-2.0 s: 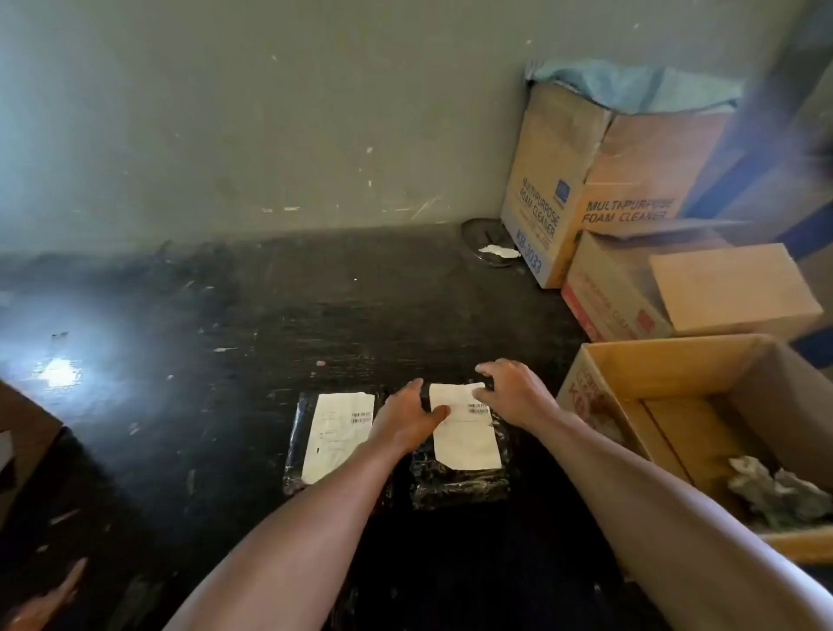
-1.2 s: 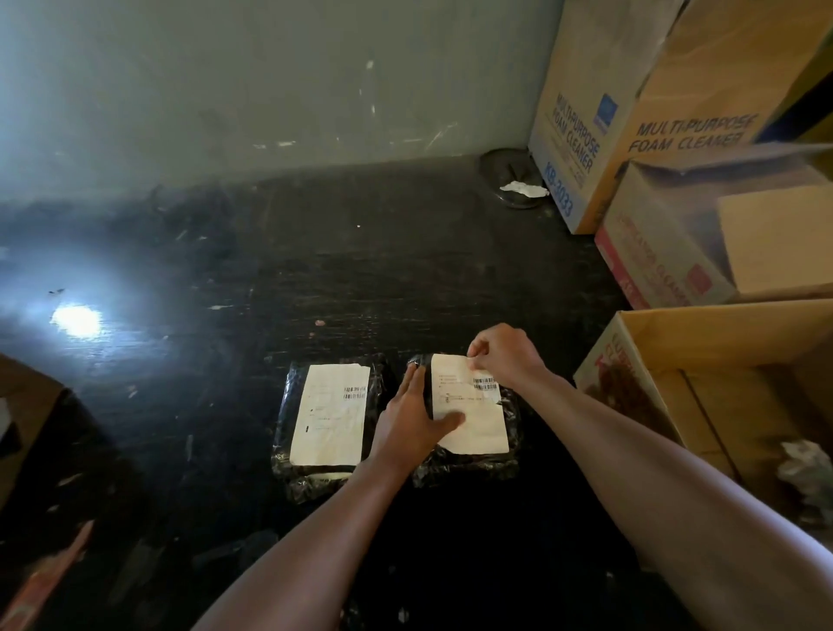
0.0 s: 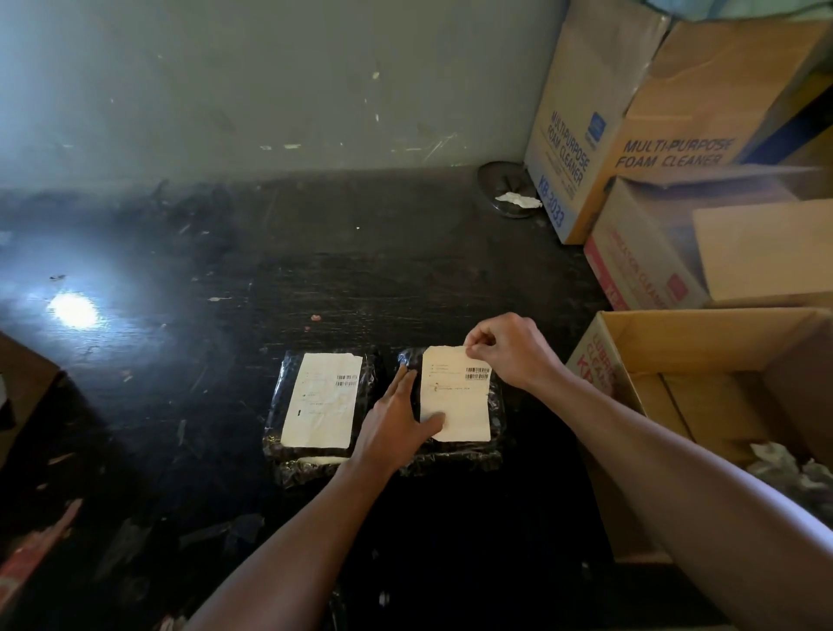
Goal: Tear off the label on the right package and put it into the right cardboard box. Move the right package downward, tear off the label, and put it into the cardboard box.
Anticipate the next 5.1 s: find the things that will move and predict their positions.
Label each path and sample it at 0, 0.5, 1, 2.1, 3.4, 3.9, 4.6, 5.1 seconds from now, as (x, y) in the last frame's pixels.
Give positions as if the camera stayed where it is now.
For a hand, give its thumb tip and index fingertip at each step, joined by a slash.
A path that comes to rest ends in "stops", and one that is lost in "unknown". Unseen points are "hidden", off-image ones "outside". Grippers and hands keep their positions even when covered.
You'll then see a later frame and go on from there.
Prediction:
white barcode label: (456, 394) (459, 393) (486, 348) (705, 439) (716, 481) stops
black plastic-wrapped package: (450, 403) (450, 403) (450, 403) (450, 403) (450, 403) (452, 393) (454, 539) (454, 524)
left hand: (443, 414)/(412, 363) (436, 433)/(419, 376) (432, 442)/(418, 380) (696, 442)/(653, 365) (455, 400)/(421, 368) (445, 411)/(402, 379) (437, 615)/(405, 549) (430, 539)/(389, 492)
right hand: (470, 348)/(466, 347) (476, 349)/(472, 348) (511, 300)/(506, 300) (766, 419)/(761, 417) (509, 363)/(529, 340) (467, 400)/(494, 381) (473, 594)/(519, 539) (481, 531)/(513, 493)

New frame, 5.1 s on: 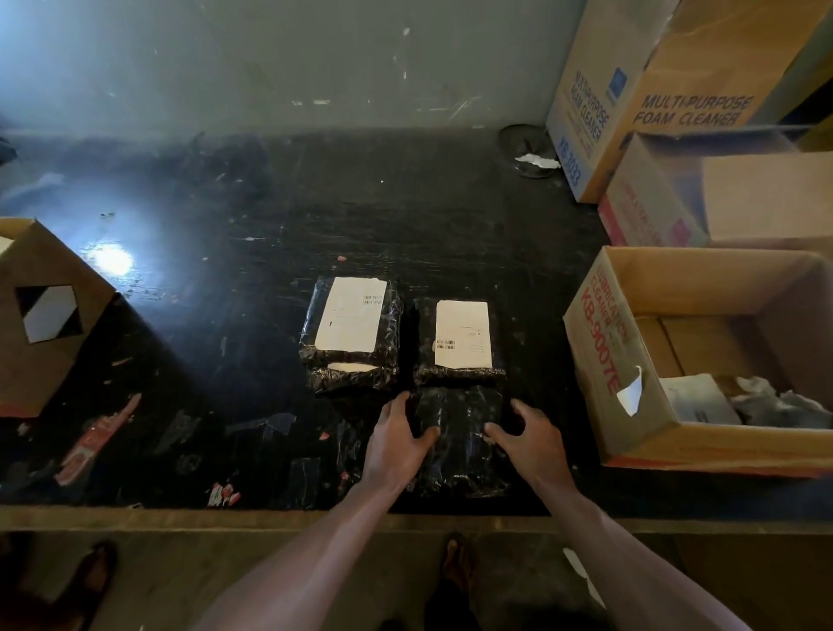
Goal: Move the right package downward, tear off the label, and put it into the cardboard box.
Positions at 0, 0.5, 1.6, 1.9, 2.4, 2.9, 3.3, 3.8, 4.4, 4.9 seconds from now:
black plastic-wrapped package: (459, 440) (458, 458) stops
white barcode label: (462, 334) (462, 334) (467, 331) (466, 333) (486, 295) (645, 259) (717, 339) (687, 366) (694, 397) (694, 397)
left hand: (441, 425)/(407, 391) (462, 337)/(435, 310) (462, 349)/(427, 310) (444, 373)/(436, 327) (445, 376)/(430, 335) (583, 305)/(561, 266) (683, 351)/(656, 289) (677, 355)/(645, 296) (594, 308)/(558, 263) (458, 333)/(424, 317)
right hand: (485, 424)/(514, 402) (479, 323)/(495, 299) (487, 297)/(486, 296) (488, 297)/(486, 296) (518, 260)/(515, 258) (702, 223)/(702, 220) (771, 298)/(767, 307) (718, 335)/(725, 338) (677, 303)/(702, 293) (504, 310)/(524, 292)

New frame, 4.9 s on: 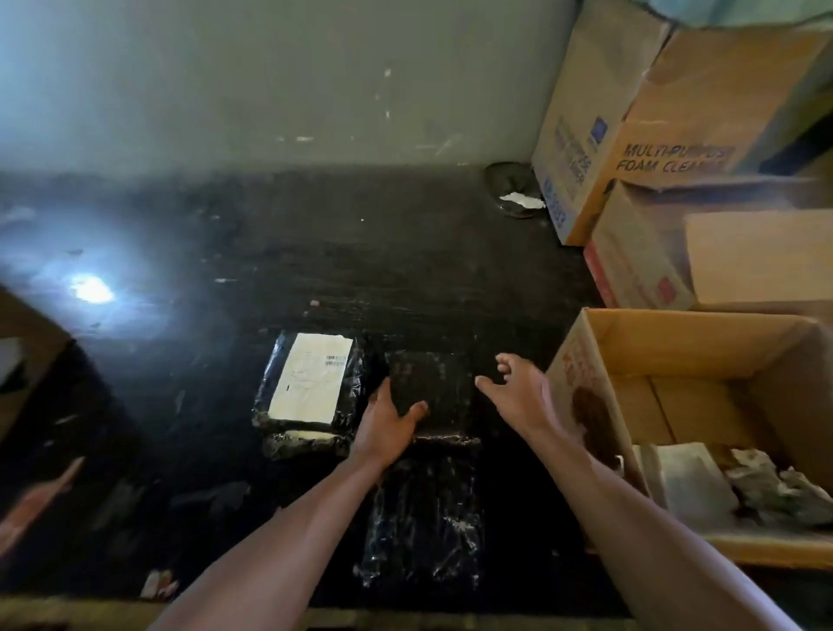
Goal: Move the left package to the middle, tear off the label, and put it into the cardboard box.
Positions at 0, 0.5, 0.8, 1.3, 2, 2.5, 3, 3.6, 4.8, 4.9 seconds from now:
black plastic-wrapped package: (431, 396) (436, 384) (435, 410) (422, 510) (430, 514) stops
white barcode label: (311, 377) (311, 377) (311, 377) (311, 377) (311, 377) (311, 377) (308, 379) (299, 378) (299, 325) (309, 331)
left hand: (425, 402)/(392, 379) (425, 408)/(401, 375) (424, 436)/(390, 392) (393, 570)/(359, 498) (289, 399)/(259, 372) (293, 387)/(268, 349) (296, 393)/(273, 351) (283, 408)/(277, 352) (277, 420)/(275, 358) (279, 420)/(275, 357)
right hand: (475, 376)/(499, 354) (448, 397)/(478, 382) (456, 428)/(499, 401) (440, 554)/(489, 505) (370, 372)/(398, 347) (331, 343)/(342, 323) (328, 334)/(323, 339) (319, 338)/(315, 333) (338, 281)/(336, 274) (347, 290)/(349, 280)

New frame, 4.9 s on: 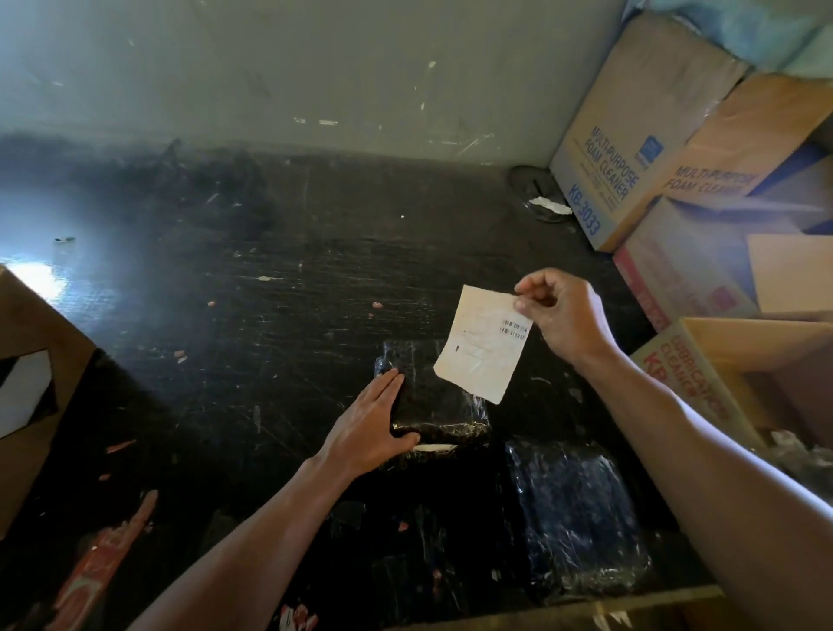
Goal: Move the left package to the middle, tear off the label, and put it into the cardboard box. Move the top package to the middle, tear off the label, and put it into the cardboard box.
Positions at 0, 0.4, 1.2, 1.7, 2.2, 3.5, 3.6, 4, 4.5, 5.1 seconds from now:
white barcode label: (484, 343) (568, 364) (824, 414) (799, 444) (821, 463) hidden hidden hidden hidden hidden
black plastic-wrapped package: (431, 390) (431, 390) (431, 390) (431, 390) (431, 390) (432, 400) (429, 416) (425, 512) (417, 543) (417, 552)
left hand: (422, 432)/(398, 366) (443, 406)/(434, 356) (780, 434)/(748, 373) (784, 447)/(732, 373) (750, 419)/(701, 349) (427, 426)/(380, 383) (425, 447)/(383, 401) (422, 553)/(370, 497) (405, 573)/(362, 525) (414, 511)/(371, 461)
right hand: (517, 302)/(519, 292) (596, 327)/(597, 326) outside (811, 420)/(817, 425) (811, 408)/(826, 412) (463, 413)/(487, 382) (463, 434)/(487, 398) (464, 540)/(485, 500) (452, 563)/(480, 515) (456, 499)/(477, 456)

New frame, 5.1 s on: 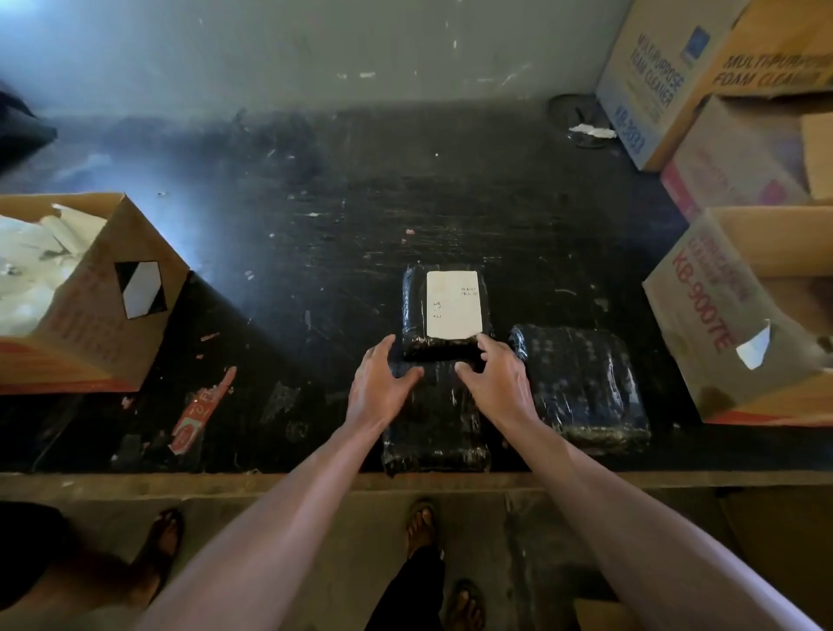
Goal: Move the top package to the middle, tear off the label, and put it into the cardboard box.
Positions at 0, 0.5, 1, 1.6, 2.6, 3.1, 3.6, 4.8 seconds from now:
white barcode label: (453, 304) (453, 304) (453, 304) (452, 302) (456, 299) (488, 239) (673, 229) (818, 327)
left hand: (423, 368)/(390, 333) (440, 310)/(414, 284) (443, 314)/(409, 280) (444, 316)/(411, 284) (432, 341)/(422, 293) (432, 337)/(422, 291) (584, 273)/(561, 234) (810, 326)/(764, 261)
right hand: (459, 360)/(482, 332) (469, 287)/(480, 267) (466, 280)/(471, 264) (469, 265)/(467, 266) (480, 263)/(477, 263) (519, 205)/(517, 206) (725, 205)/(724, 200) outside

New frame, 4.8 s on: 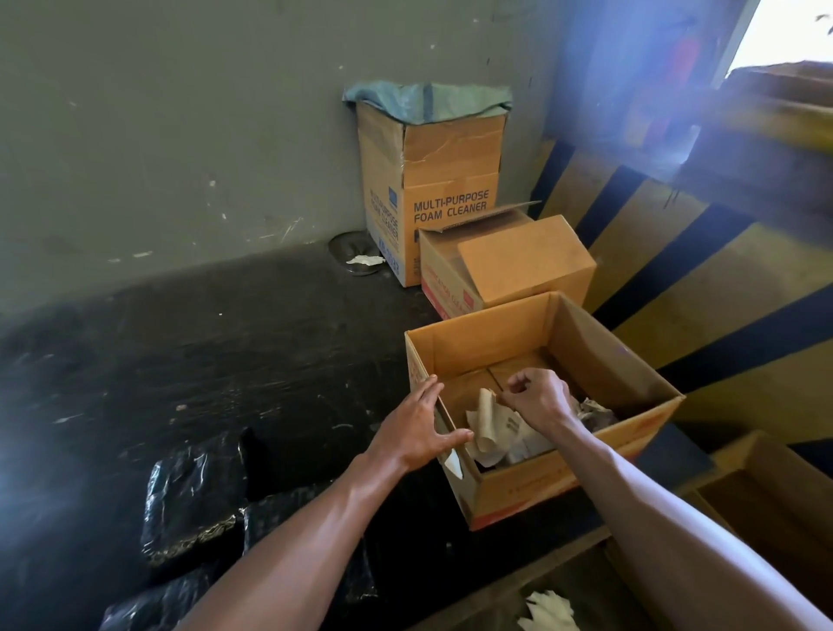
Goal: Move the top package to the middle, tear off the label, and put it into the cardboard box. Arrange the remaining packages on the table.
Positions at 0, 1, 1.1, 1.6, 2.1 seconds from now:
black plastic-wrapped package: (195, 494) (195, 494) (195, 494) (194, 486) (136, 545)
left hand: (473, 432)/(439, 376) (177, 482)/(152, 466) (160, 497)/(146, 484) (175, 520)/(163, 483) (101, 578)/(90, 539)
right hand: (499, 400)/(507, 393) (248, 447)/(281, 412) (226, 464)/(262, 428) (208, 490)/(249, 443) (153, 547)/(204, 493)

